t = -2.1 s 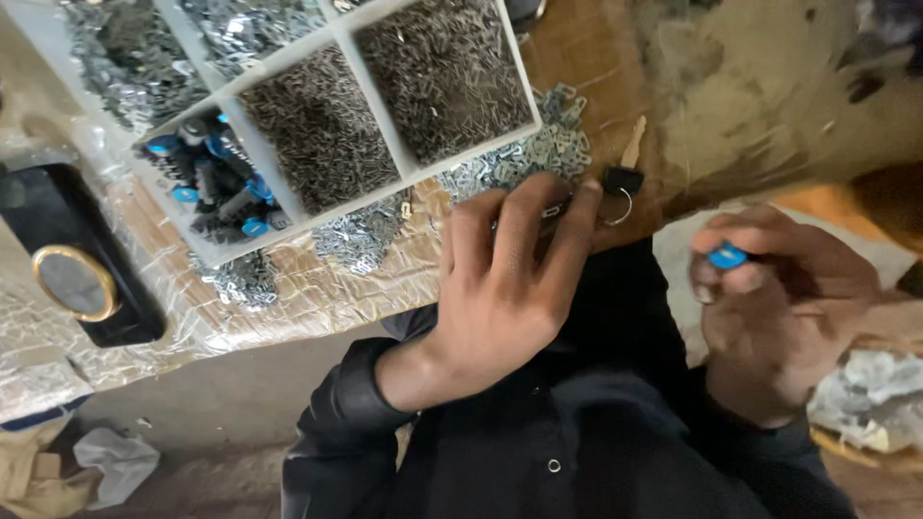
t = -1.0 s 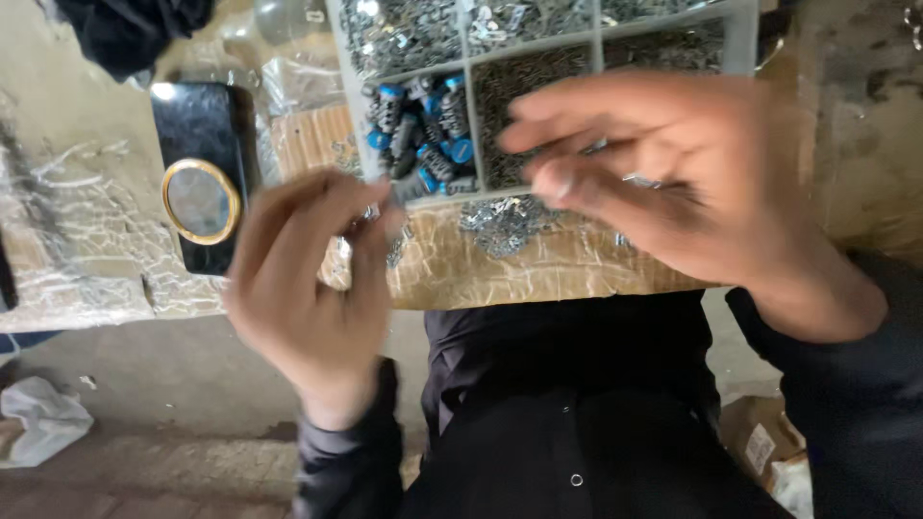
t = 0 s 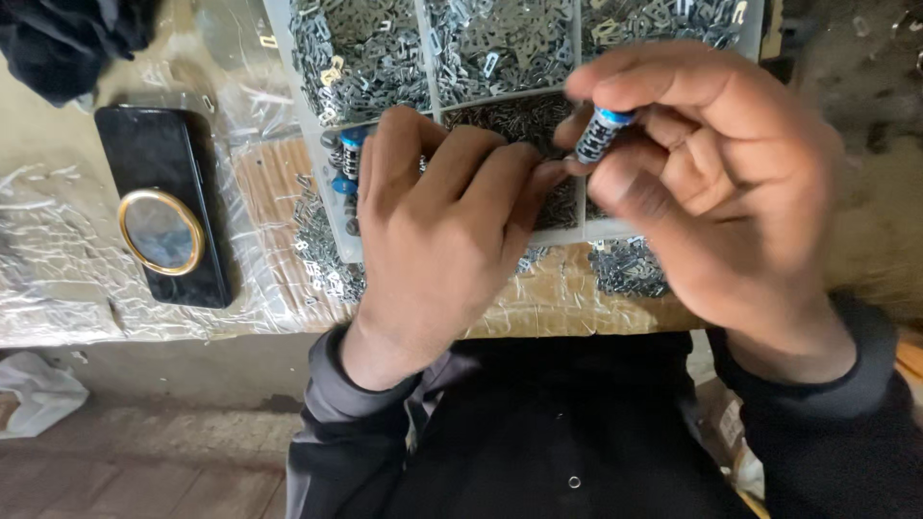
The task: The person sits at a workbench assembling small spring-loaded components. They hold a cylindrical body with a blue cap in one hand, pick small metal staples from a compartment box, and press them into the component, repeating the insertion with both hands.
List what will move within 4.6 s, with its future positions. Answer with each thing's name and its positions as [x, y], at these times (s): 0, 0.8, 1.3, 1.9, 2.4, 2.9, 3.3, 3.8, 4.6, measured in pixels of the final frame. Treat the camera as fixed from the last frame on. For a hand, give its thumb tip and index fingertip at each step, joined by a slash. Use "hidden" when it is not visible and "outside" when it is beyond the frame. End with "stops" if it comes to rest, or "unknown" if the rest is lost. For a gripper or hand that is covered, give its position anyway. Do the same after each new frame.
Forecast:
blue-capped lock cylinder: [601, 133] [573, 184] [558, 190] [577, 182] [570, 177] [572, 170] [580, 157] [568, 179] [578, 197]
left hand: [547, 164]/[522, 153] [536, 205]/[520, 197] [532, 209]/[516, 196] [534, 198]/[527, 182] [532, 204]/[507, 183] [540, 165]/[526, 162] [538, 181]/[540, 151] [534, 193]/[501, 169] [555, 209]/[511, 194]
right hand: [601, 152]/[599, 93] [584, 191]/[596, 164] [569, 200]/[570, 174] [589, 188]/[600, 156] [588, 181]/[592, 160] [582, 181]/[582, 139] [586, 178]/[603, 123] [571, 187]/[584, 158] [543, 183]/[577, 157]

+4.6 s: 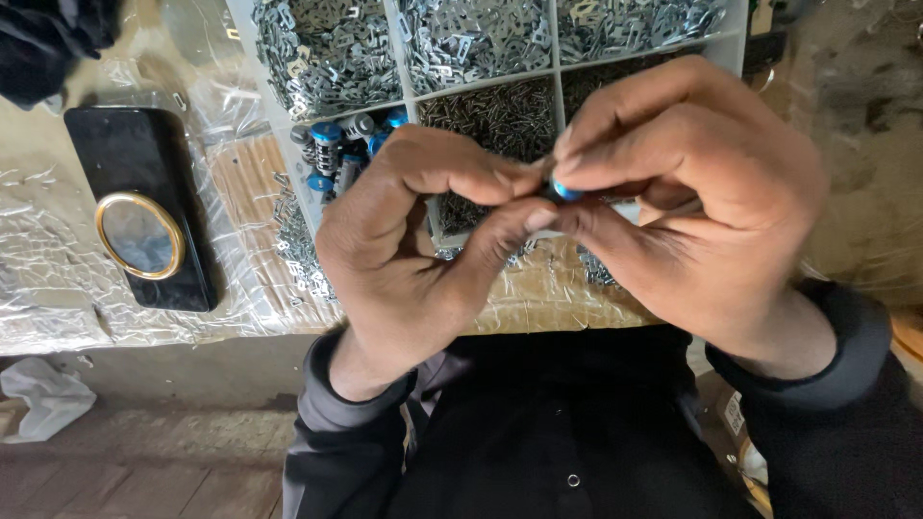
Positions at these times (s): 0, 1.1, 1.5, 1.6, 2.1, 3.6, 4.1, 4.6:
blue-capped lock cylinder: [562, 187] [573, 158] [522, 231] [519, 181] [515, 110] [640, 365] [890, 355] [746, 357]
black-headed keys on a ring: hidden hidden hidden hidden hidden hidden [801, 279] [720, 281]
left hand: [538, 201]/[491, 187] [525, 192]/[494, 182] [499, 221]/[474, 196] [486, 187]/[476, 168] [467, 145]/[439, 131] [743, 157]/[790, 151] [660, 313]/[689, 306] [502, 328]/[522, 335]
right hand: [526, 174]/[559, 145] [573, 169]/[592, 127] [504, 208]/[503, 191] [520, 184]/[524, 150] [519, 136]/[547, 94] [629, 383]/[652, 358] [818, 355]/outside [713, 382]/[758, 328]

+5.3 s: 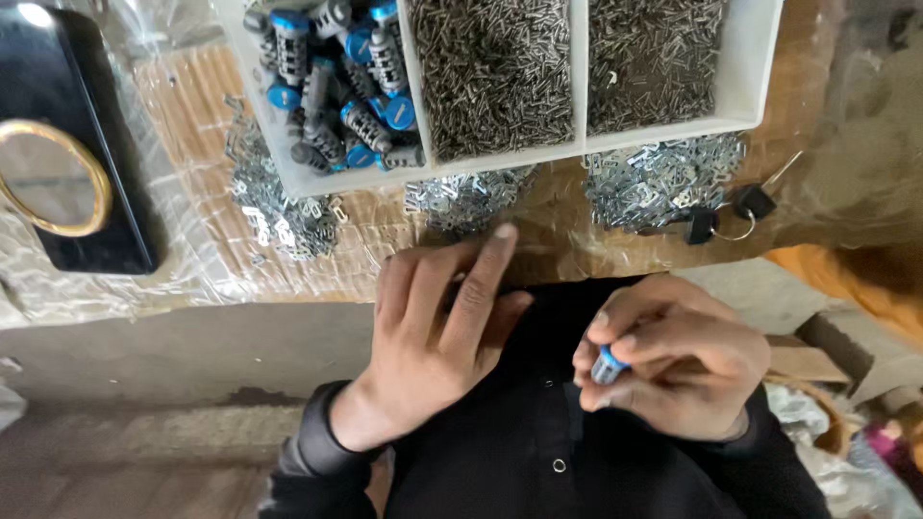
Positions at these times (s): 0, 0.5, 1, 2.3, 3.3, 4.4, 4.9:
blue-capped lock cylinder: [607, 365] [565, 338] [560, 321] [527, 335] [616, 338] [568, 333] [531, 348]
left hand: [549, 284]/[530, 213] [440, 299]/[439, 290] [537, 325]/[537, 320] [436, 316]/[428, 316] [551, 248]/[550, 194] [513, 344]/[517, 343] [525, 347]/[506, 304]
right hand: [598, 384]/[613, 337] [563, 363]/[566, 313] [564, 349]/[568, 294] [536, 363]/[525, 311] [618, 366]/[619, 310] [573, 355]/[573, 306] [538, 374]/[531, 326]

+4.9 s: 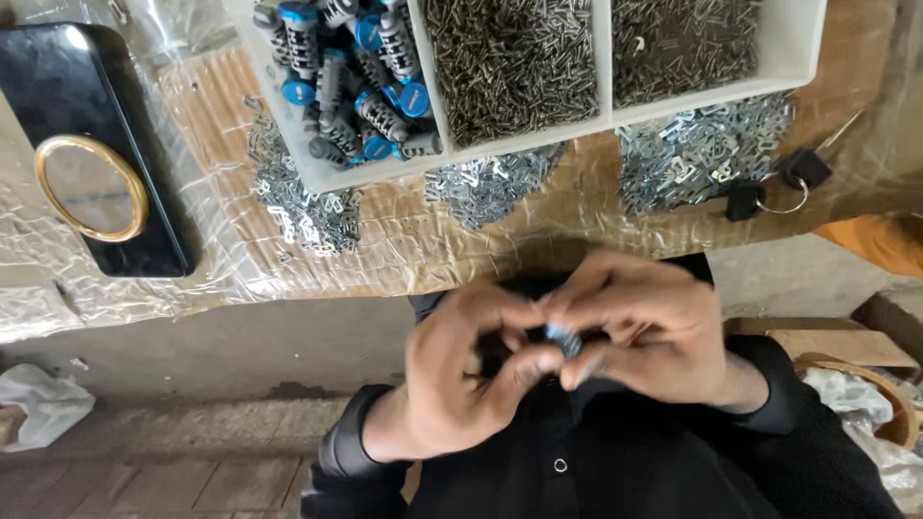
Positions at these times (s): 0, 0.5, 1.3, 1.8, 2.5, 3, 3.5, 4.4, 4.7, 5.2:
blue-capped lock cylinder: [562, 337] [608, 345] [579, 314] [556, 319] [551, 322] [574, 317] [525, 342] [647, 320] [640, 313] [914, 261]
black-headed keys on a ring: [779, 187] [779, 187] [779, 187] [779, 187] [779, 187] [779, 187] [779, 187] [779, 187] [779, 187] [771, 208]
left hand: [555, 337]/[534, 293] [548, 261]/[529, 215] [576, 326]/[572, 323] [440, 253]/[398, 215] [450, 297]/[436, 299] [553, 348]/[547, 341] [502, 339]/[467, 313] [656, 326]/[638, 320] [617, 343]/[622, 331] [724, 242]/[763, 202]
right hand: [571, 364]/[561, 315] [610, 365]/[607, 318] [587, 339]/[584, 296] [558, 343]/[551, 289] [560, 352]/[549, 300] [582, 338]/[583, 284] [546, 373]/[524, 322] [653, 366]/[651, 295] [636, 358]/[633, 293] [865, 291]/[875, 245]

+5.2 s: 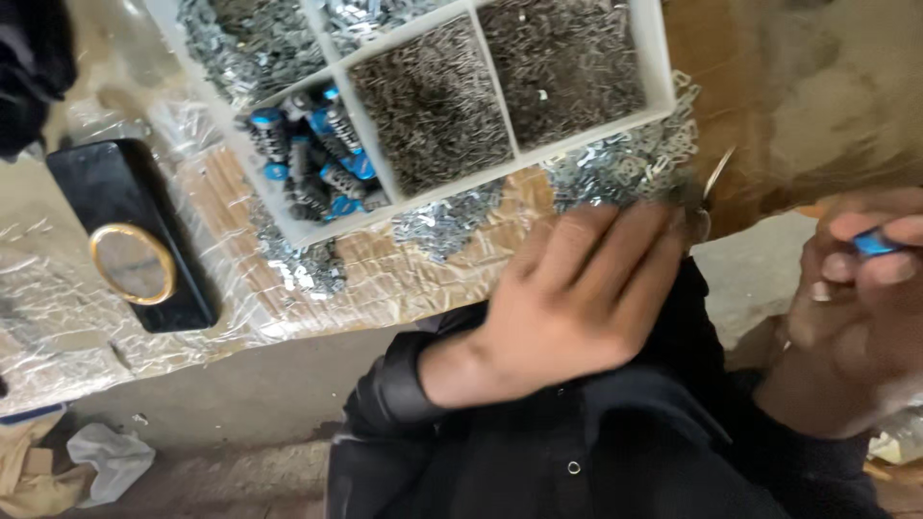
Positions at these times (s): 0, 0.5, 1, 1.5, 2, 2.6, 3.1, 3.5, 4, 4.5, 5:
blue-capped lock cylinder: [878, 242] [561, 346] hidden hidden hidden hidden hidden hidden hidden hidden hidden
black-headed keys on a ring: [695, 213] [480, 402] hidden hidden hidden hidden hidden hidden hidden hidden hidden
blue-capped lock cylinder: hidden hidden hidden [520, 6] [496, 73] [502, 72] [505, 130] [496, 115] [501, 90] [501, 91] [497, 121]
left hand: [659, 248]/[680, 210] [517, 380]/[486, 379] [299, 121]/[251, 97] [438, 134]/[411, 113] [444, 106]/[438, 83] [464, 110]/[444, 90] [460, 145]/[413, 142] [481, 159]/[429, 150] [443, 101]/[433, 85] [460, 129]/[444, 113] [467, 147]/[426, 138]
right hand: [839, 275]/[839, 230] [578, 349]/[566, 328] [609, 322]/[617, 200] [507, 27]/outside [496, 80]/[466, 18] [516, 98]/[503, 25] [509, 156]/[529, 98] [510, 144]/[513, 90] [510, 112]/[513, 34] [519, 109]/[512, 36] [509, 132]/[515, 82]

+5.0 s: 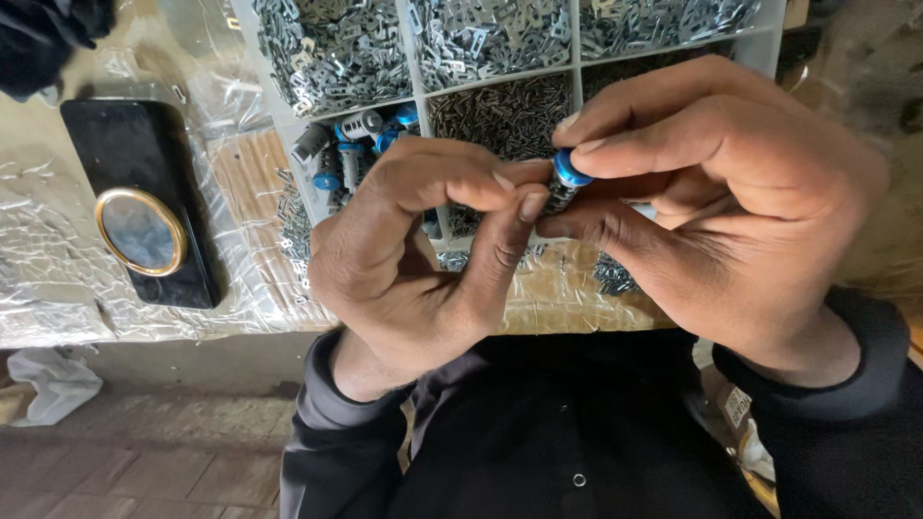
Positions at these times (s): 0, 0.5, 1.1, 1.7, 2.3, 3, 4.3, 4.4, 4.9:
blue-capped lock cylinder: [565, 180] [563, 168] [585, 136] [574, 174] [575, 181] [560, 196] [573, 146] [572, 144] [693, 346]
left hand: [529, 199]/[492, 185] [527, 196]/[486, 196] [526, 142]/[496, 132] [532, 197]/[481, 190] [533, 208]/[492, 201] [534, 220]/[483, 208] [504, 163]/[498, 151] [505, 164]/[504, 151] [886, 175]/[873, 157]
right hand: [573, 193]/[595, 149] [586, 177]/[589, 142] [567, 160]/[589, 94] [571, 197]/[601, 145] [572, 201]/[588, 151] [552, 208]/[566, 180] [568, 159]/[584, 91] [566, 155]/[582, 86] [668, 364]/[700, 338]

